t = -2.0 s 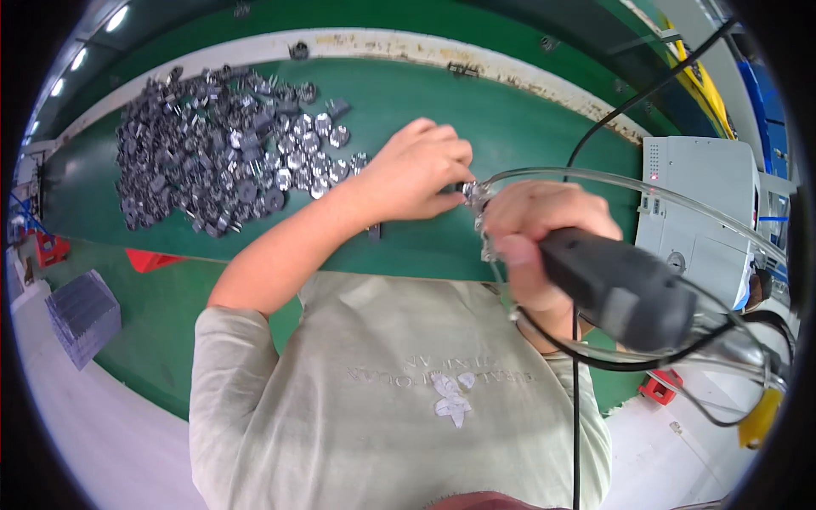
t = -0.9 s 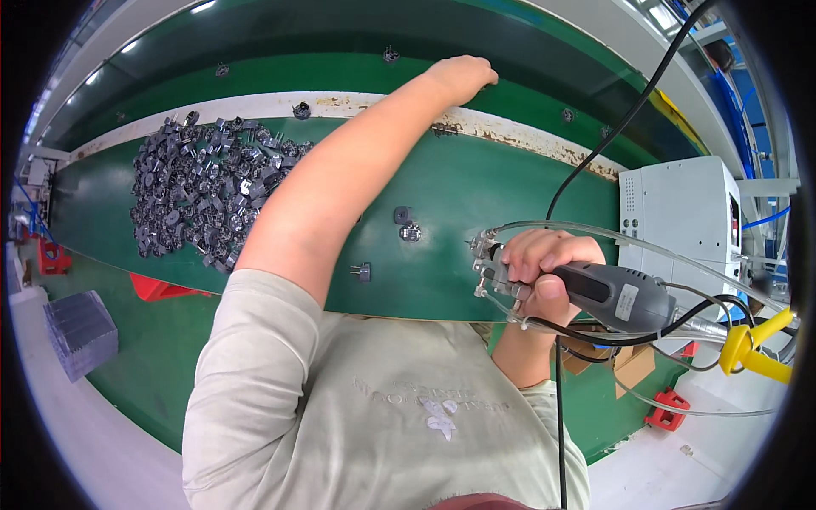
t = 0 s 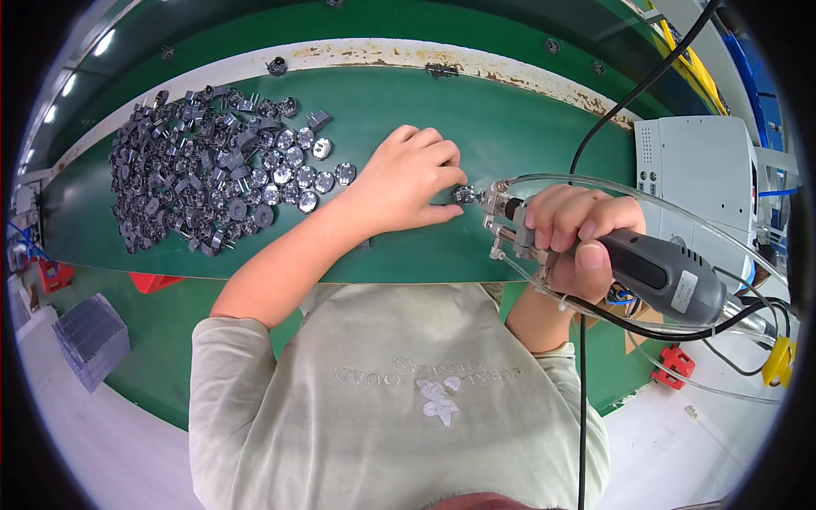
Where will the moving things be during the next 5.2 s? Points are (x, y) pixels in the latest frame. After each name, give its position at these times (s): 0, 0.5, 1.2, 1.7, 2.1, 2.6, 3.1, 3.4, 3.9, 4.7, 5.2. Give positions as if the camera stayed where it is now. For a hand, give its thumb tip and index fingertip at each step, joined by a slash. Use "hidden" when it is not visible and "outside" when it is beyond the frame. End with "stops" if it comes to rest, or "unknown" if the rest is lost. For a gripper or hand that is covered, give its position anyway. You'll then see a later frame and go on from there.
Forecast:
grey electric screwdriver: (648, 270) (648, 262) (627, 237) (634, 294) (619, 291) (605, 294) (691, 342) (643, 281) (634, 278) (660, 292) (634, 277)
round dark plug part: (463, 194) (463, 194) (462, 198) (426, 218) (422, 215) (424, 215) (414, 200) (330, 3) outside stops
round dark plug part: (598, 66) (598, 66) (598, 66) (598, 66) (598, 66) (598, 66) (598, 66) (598, 66) (485, 14) (445, 206) (441, 205)
left hand: (452, 208)/(456, 185) (452, 207)/(456, 187) (451, 206)/(455, 188) (424, 221)/(428, 200) (425, 221)/(430, 199) (424, 221)/(429, 199) (414, 190)/(416, 168) (341, 26)/(335, 7) (482, 36)/(472, 13) (441, 211)/(457, 185) (434, 216)/(436, 196)
right hand: (579, 255)/(592, 229) (572, 249)/(589, 221) (518, 206)/(547, 202) (547, 290)/(555, 254) (526, 289)/(545, 250) (479, 282)/(516, 256) (618, 367)/(622, 291) (564, 297)/(578, 241) (556, 288)/(573, 241) (589, 274)/(602, 246) (557, 256)/(562, 229)

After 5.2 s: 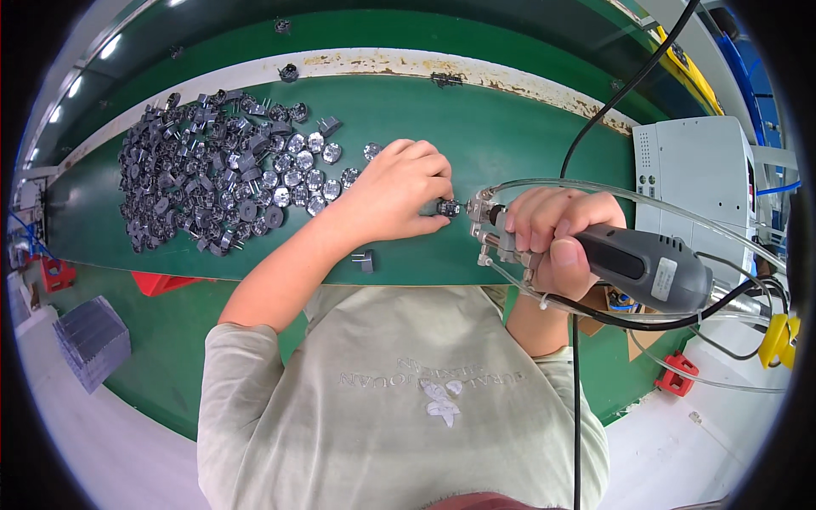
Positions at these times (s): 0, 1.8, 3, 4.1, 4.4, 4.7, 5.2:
grey electric screwdriver: (634, 265) (626, 270) (623, 272) (617, 259) (596, 276) (652, 276) (629, 260)
round dark plug part: (447, 208) hidden hidden (431, 206) (428, 208) (432, 217) (400, 119)
right hand: (560, 247)/(564, 224) (553, 266)/(554, 236) (527, 268)/(547, 238) (503, 268)/(533, 231) (461, 256)/(492, 238) (547, 269)/(558, 248) (529, 253)/(561, 231)

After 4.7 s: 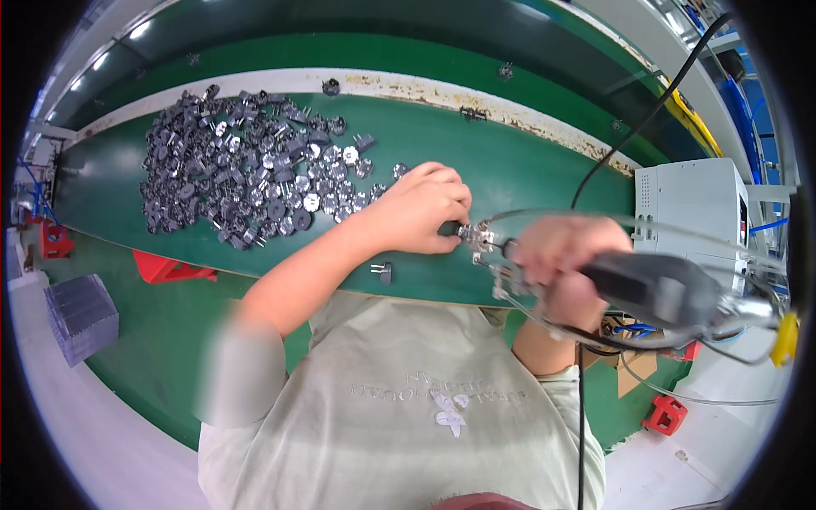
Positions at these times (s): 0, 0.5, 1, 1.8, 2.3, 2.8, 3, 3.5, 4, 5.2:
grey electric screwdriver: (644, 287) (625, 280) (648, 296) (628, 281) (605, 246) (634, 294) (625, 287) (613, 294) (653, 311) (650, 299)
round dark plug part: (462, 232) (313, 132) (187, 63) stops
round dark plug part: (506, 71) (506, 71) (498, 194) (470, 227) (466, 233) (463, 232) (462, 232) (458, 230) (469, 231) (292, 52)
round dark plug part: (618, 125) (618, 125) (618, 125) (618, 125) (618, 125) (618, 125) (618, 125) (618, 125) (618, 125) (475, 237)
left hand: (451, 238)/(456, 223) (437, 70)/(433, 34) (482, 198)/(501, 169) (455, 246)/(459, 227) (451, 247)/(460, 229) (451, 244)/(462, 226) (451, 243)/(461, 226) (451, 245)/(461, 227) (449, 235)/(455, 219) (455, 248)/(463, 228)
right hand: (558, 279)/(566, 265) (541, 270)/(567, 254) (574, 280)/(591, 264) (568, 273)/(570, 250) (504, 232)/(530, 229) (557, 287)/(574, 267) (553, 281)/(562, 261) (511, 283)/(540, 269) (576, 307)/(580, 284) (584, 297)/(592, 274)

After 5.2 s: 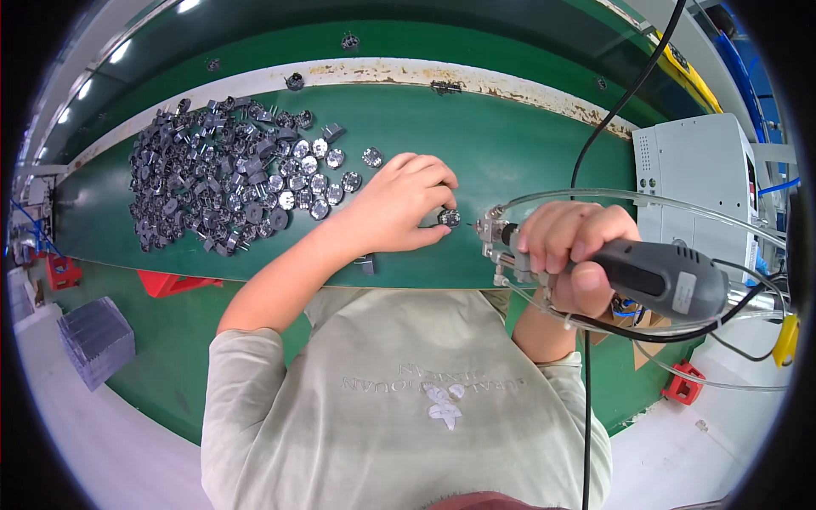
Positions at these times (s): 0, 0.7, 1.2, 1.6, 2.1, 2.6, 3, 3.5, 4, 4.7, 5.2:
grey electric screwdriver: (653, 278) (626, 263) (594, 256) (647, 305) (616, 275) (582, 271) (683, 315) (596, 274) (638, 281) (630, 266) (626, 263)
round dark plug part: (449, 218) (425, 217) (426, 223) (418, 224) (413, 216) (418, 224) (436, 142) (211, 58) stops
round dark plug part: (600, 84) (600, 84) (600, 84) (600, 84) (600, 84) (600, 84) (600, 84) (600, 84) (487, 40) (443, 211) (440, 211)
left hand: (442, 230)/(447, 208) (438, 229)/(444, 212) (437, 229)/(445, 212) (439, 227)/(445, 208) (439, 228)/(447, 209) (435, 227)/(443, 211) (422, 154)/(423, 135) (495, 66)/(480, 35) (503, 63)/(488, 48) (439, 227)/(443, 207) (439, 228)/(442, 209)
right hand: (572, 279)/(583, 250) (548, 253)/(553, 232) (470, 238)/(504, 226) (567, 300)/(576, 266) (520, 268)/(544, 243) (459, 253)/(494, 241) (598, 319)/(606, 269) (477, 275)/(518, 246) (532, 278)/(563, 260) (541, 251)/(558, 236) (545, 246)/(550, 234)

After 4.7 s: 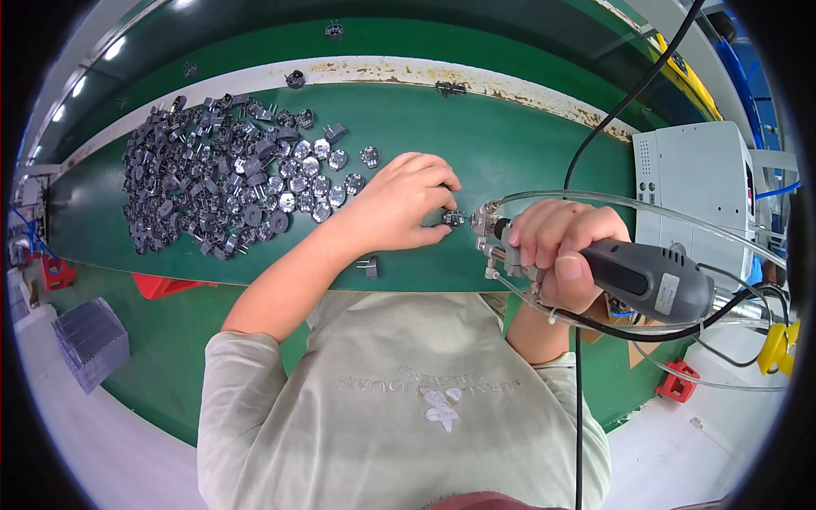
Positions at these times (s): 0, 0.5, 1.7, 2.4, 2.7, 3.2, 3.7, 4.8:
grey electric screwdriver: (637, 277) (634, 273) (628, 286) (607, 291) (668, 306) (648, 278) (658, 294) (634, 277)
round dark plug part: (453, 218) (449, 218) (439, 227) (425, 230) (449, 244) (393, 35) (209, 60) (209, 60)
round dark plug part: (422, 201) (422, 201) (422, 201) (422, 201) (422, 201) (422, 201) (444, 217) (450, 218)
left hand: (441, 230)/(446, 210) (441, 230)/(444, 212) (442, 228)/(449, 211) (441, 228)/(449, 210) (439, 230)/(442, 211) (389, 50)/(388, 25) (432, 227)/(450, 208) (439, 230)/(443, 210)
right hand: (552, 260)/(568, 245) (556, 256)/(560, 243) (541, 281)/(556, 252) (470, 267)/(506, 257) (584, 310)/(584, 270) (554, 279)/(578, 244) (596, 304)/(595, 259) (557, 271)/(561, 240)

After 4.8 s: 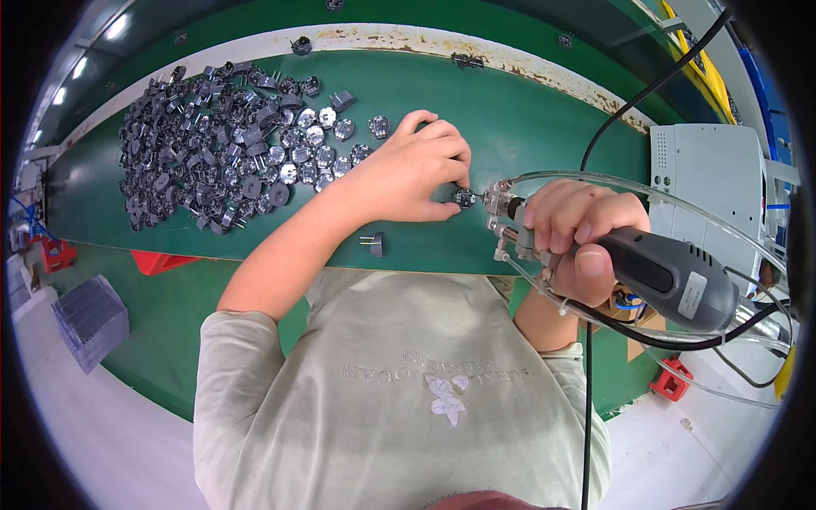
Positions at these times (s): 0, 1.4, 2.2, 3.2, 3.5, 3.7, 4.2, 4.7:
grey electric screwdriver: (660, 277) (657, 283) (607, 285) (682, 298) (686, 281) (671, 267) (661, 261) (660, 277)
round dark plug part: (464, 196) (454, 202) (450, 204) outside stops
round dark plug part: (564, 41) (564, 41) (564, 41) (506, 70) (476, 199) (466, 199) stops
left hand: (450, 208)/(455, 187) (453, 209)/(457, 190) (451, 210)/(457, 192) (484, 88)/(474, 67) (460, 209)/(460, 182) (456, 208)/(457, 185) stops
right hand: (582, 263)/(586, 229) (582, 277)/(583, 243) (478, 262)/(513, 242) (608, 282)/(621, 253) (624, 282)/(624, 241) (598, 258)/(605, 227) (573, 244)/(589, 222) (537, 258)/(573, 236)

